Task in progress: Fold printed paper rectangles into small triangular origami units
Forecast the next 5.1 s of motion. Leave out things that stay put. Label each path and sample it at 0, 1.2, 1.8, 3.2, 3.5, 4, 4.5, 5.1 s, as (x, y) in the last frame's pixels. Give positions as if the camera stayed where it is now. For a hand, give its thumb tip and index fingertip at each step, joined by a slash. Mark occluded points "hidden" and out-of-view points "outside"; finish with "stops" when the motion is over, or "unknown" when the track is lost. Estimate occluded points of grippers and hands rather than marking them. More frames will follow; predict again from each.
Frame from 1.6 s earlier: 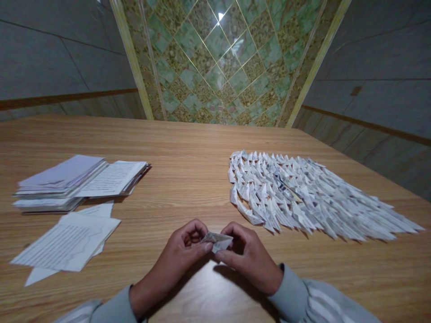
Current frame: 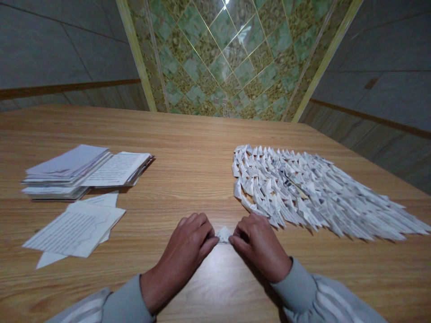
small folded paper boat: (224, 235) (224, 233) (226, 237) (223, 235) (223, 235) (225, 233) (220, 238) (221, 225)
left hand: (215, 238)/(212, 241) (219, 238)/(223, 240) (220, 239)/(217, 247) (215, 235)/(219, 243) (214, 236)/(218, 242) (213, 237)/(212, 246) (219, 241)/(217, 251) (212, 225)/(209, 221)
right hand: (233, 237)/(238, 243) (226, 236)/(227, 238) (222, 239)/(223, 241) (223, 234)/(228, 237) (225, 233)/(231, 240) (227, 234)/(230, 236) (217, 241)/(222, 246) (230, 225)/(224, 229)

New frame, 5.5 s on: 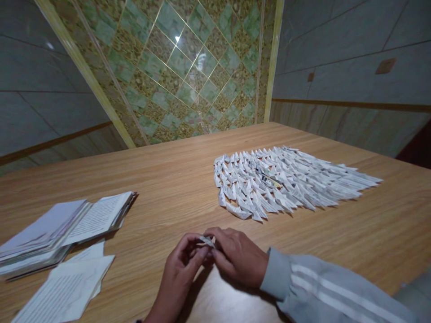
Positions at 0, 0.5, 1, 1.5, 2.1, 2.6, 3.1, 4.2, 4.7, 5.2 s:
small folded paper boat: (207, 241) (206, 243) (206, 245) (207, 241) (208, 245) (204, 249) (207, 256) (209, 248) (212, 255) (213, 251)
left hand: (209, 247)/(206, 246) (208, 248)/(206, 248) (206, 251)/(207, 247) (209, 249)/(207, 241) (209, 252)/(210, 241) (202, 246)/(202, 247) (202, 251)/(204, 260) (212, 254)/(212, 258) (215, 258)/(214, 257) (216, 258)/(212, 267)
right hand: (212, 253)/(202, 244) (208, 255)/(205, 241) (212, 256)/(206, 245) (215, 251)/(206, 242) (216, 248)/(209, 246) (215, 254)/(205, 252) (208, 255)/(212, 252) (212, 246)/(218, 253) (213, 243)/(221, 255) (208, 248)/(217, 251)

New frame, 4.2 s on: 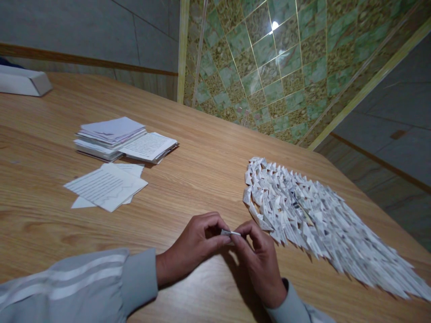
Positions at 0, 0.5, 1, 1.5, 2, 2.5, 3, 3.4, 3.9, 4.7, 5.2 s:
small folded paper boat: (230, 233) (229, 240) (232, 238) (231, 232) (229, 240) (231, 231) (234, 230) (233, 235) (233, 246) (232, 235) (233, 222)
left hand: (232, 240)/(229, 243) (232, 245)/(229, 244) (233, 246)/(224, 250) (232, 234)/(223, 242) (230, 234)/(228, 240) (238, 239)/(228, 247) (239, 243)/(227, 251) (239, 250)/(230, 258) (232, 242)/(233, 243) (227, 224)/(222, 233) (222, 210)/(213, 212)
right hand: (234, 233)/(236, 243) (235, 232)/(236, 247) (232, 233)/(234, 241) (238, 227)/(236, 230) (231, 234)/(233, 241) (237, 228)/(236, 233) (241, 228)/(239, 239) (239, 229)/(240, 242) (234, 230)/(237, 251) (249, 226)/(246, 243) (254, 224)/(247, 229)

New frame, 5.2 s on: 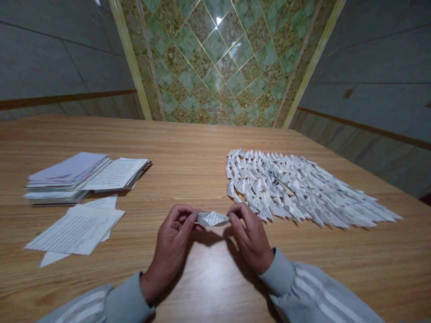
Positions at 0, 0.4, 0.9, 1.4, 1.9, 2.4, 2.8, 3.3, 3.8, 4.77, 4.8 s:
small folded paper boat: (213, 219) (215, 226) (217, 228) (215, 225) (213, 227) (215, 224) (215, 225) (208, 221) (215, 222) (240, 204) (240, 204)
left hand: (200, 212)/(194, 217) (202, 216)/(199, 221) (206, 216)/(200, 222) (216, 228)/(206, 219) (212, 225)/(203, 222) (213, 223)/(207, 224) (216, 227)/(209, 226) (204, 211)/(205, 225) (205, 214)/(206, 210) (209, 225)/(211, 222) (209, 224)/(211, 222)
right hand: (233, 214)/(229, 220) (214, 239)/(215, 236) (212, 235)/(212, 230) (216, 231)/(218, 236) (218, 229)/(223, 234) (216, 229)/(220, 228) (216, 228)/(220, 234) (218, 223)/(211, 237) (226, 227)/(223, 228) (244, 213)/(243, 214) (243, 213)/(243, 214)

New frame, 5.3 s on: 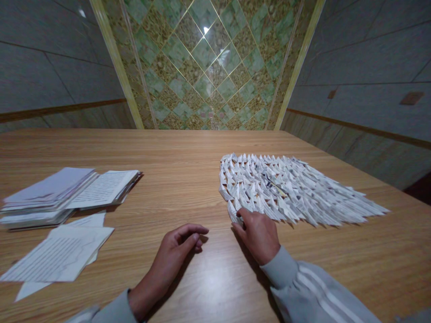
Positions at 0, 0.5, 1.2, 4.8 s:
left hand: (203, 235)/(206, 233) (203, 237)/(208, 236) (203, 238)/(208, 238) (91, 197)/(94, 198)
right hand: (238, 223)/(240, 222) (226, 227)/(225, 230) (220, 228)/(218, 216) (214, 247)/(211, 259)

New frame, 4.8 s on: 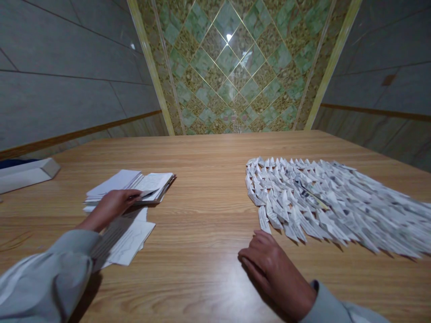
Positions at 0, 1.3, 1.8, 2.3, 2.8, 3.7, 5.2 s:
printed paper rectangle: (151, 186) (189, 220) (241, 246) (241, 248) (246, 249) (244, 253) (248, 262)
left hand: (139, 196)/(141, 196) (187, 234)/(189, 234) (233, 290)/(239, 254) (229, 277)/(232, 244) (226, 275)/(235, 271) (235, 282)/(246, 283) (235, 290)/(234, 287)
right hand: (244, 257)/(242, 269) (245, 263)/(232, 233) (245, 268)/(252, 281) (251, 285)/(266, 297) (267, 268)/(264, 268) (261, 267)/(254, 262) (260, 311)/(254, 285)

